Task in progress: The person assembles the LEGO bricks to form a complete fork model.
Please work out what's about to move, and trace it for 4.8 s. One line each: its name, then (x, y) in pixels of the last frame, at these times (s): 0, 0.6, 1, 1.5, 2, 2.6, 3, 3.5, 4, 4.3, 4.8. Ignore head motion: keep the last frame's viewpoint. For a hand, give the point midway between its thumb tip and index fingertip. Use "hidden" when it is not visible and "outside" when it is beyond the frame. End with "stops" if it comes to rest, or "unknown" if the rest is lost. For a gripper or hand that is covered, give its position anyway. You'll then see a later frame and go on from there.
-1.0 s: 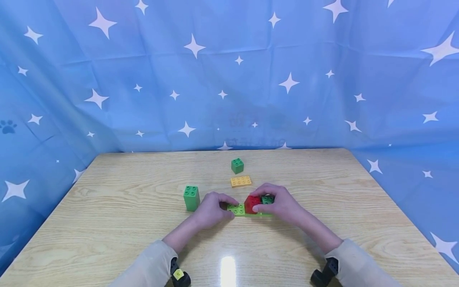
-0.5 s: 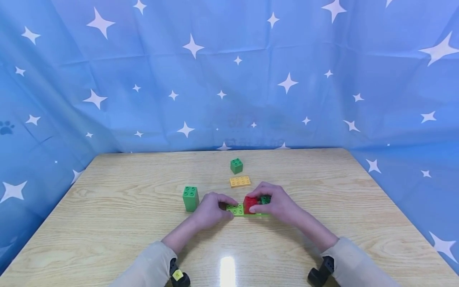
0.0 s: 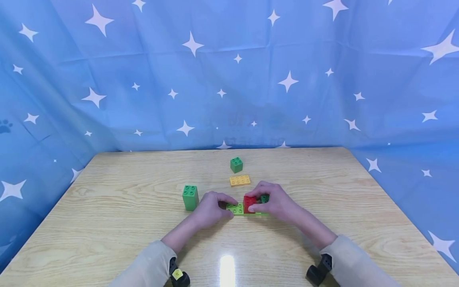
green square brick: (236, 165) (236, 165) (236, 165) (236, 165) (236, 165) (236, 165) (237, 164) (236, 166) (238, 168) (235, 176) (235, 194)
left hand: (241, 210) (241, 210) (241, 210) (240, 203) (238, 172) (241, 160) (240, 161) (240, 162) (242, 165) (240, 174) (239, 192)

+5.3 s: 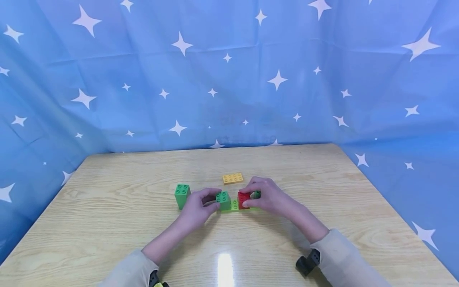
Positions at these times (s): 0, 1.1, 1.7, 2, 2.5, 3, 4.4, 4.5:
right hand: (247, 199) (246, 199) (246, 199) (246, 199) (247, 200) (245, 202) (244, 175) (244, 175)

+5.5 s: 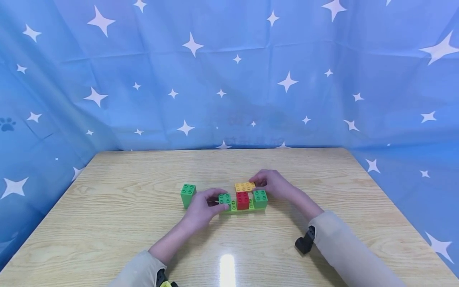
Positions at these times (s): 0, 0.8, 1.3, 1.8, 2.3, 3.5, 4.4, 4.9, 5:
long lime green plate: (242, 208) (243, 200) (244, 200) stops
green square brick: (260, 199) (261, 190) (262, 191) (263, 190) (264, 190) (264, 190) (263, 192) stops
green square brick: (224, 201) (224, 195) (226, 196) (228, 195) stops
flat yellow plate: (245, 187) (246, 197) (247, 205) stops
left hand: (233, 201) (233, 195) (234, 195) (236, 194) (238, 193) (243, 192) (248, 197) stops
right hand: (258, 186) (262, 199) (262, 201) (260, 193) (253, 192) (253, 191) (253, 197) stops

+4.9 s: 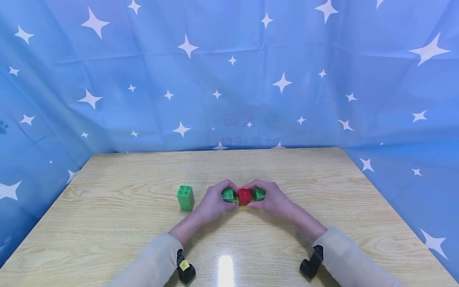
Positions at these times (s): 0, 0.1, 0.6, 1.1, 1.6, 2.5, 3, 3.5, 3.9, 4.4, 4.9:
left hand: (244, 200) (244, 199) (245, 199) (245, 199) (245, 200) (245, 200) (244, 199) (243, 199) (240, 194) (224, 182) (184, 184)

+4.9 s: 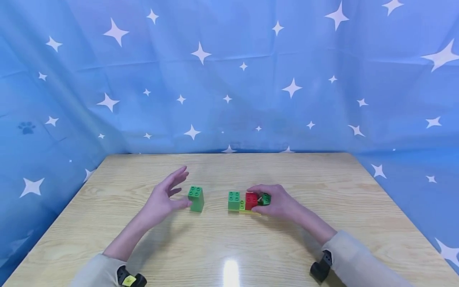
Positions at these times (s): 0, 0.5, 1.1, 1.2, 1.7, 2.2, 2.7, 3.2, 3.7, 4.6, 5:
red square brick: (252, 200) (250, 199) (250, 199) (251, 198) (250, 196) (255, 186) (255, 180) (247, 180) (238, 181) stops
long lime green plate: (250, 207) (248, 207) (248, 206) (248, 206) (248, 204) (252, 195) (251, 188) (244, 189) (235, 189) stops
green square brick: (265, 199) (264, 199) (265, 199) (264, 198) (265, 197) (271, 188) (272, 182) (264, 182) (254, 183) (253, 181) (252, 179)
green square brick: (234, 200) (233, 200) (233, 198) (233, 198) (233, 194) (237, 183) (236, 176) (228, 176) (219, 178) stops
flat yellow plate: (249, 212) (248, 211) (249, 212) (249, 211) (248, 209) (252, 199) (251, 193) (244, 193) (233, 193) stops
tall green brick: (196, 199) (195, 198) (197, 198) (199, 199) (207, 197) (217, 197) (226, 198) (231, 200) stops
left hand: (195, 185) (197, 193) (201, 196) (202, 196) (210, 195) (220, 193) (230, 194) (236, 198) (235, 200) (223, 176) (231, 178)
right hand: (255, 202) (254, 202) (255, 201) (255, 200) (255, 197) (260, 188) (260, 181) (251, 180) (243, 182) stops

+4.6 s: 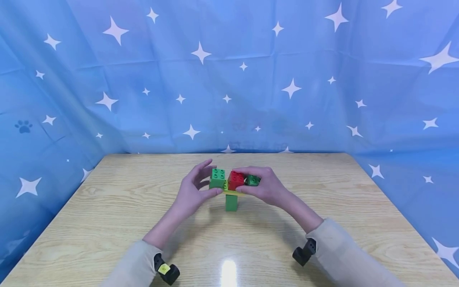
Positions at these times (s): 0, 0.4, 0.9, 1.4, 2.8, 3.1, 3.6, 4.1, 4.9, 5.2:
left hand: (223, 176) (231, 178) (228, 180) (227, 181) (231, 182) (232, 182) (233, 184) (233, 183) (232, 183) (228, 179)

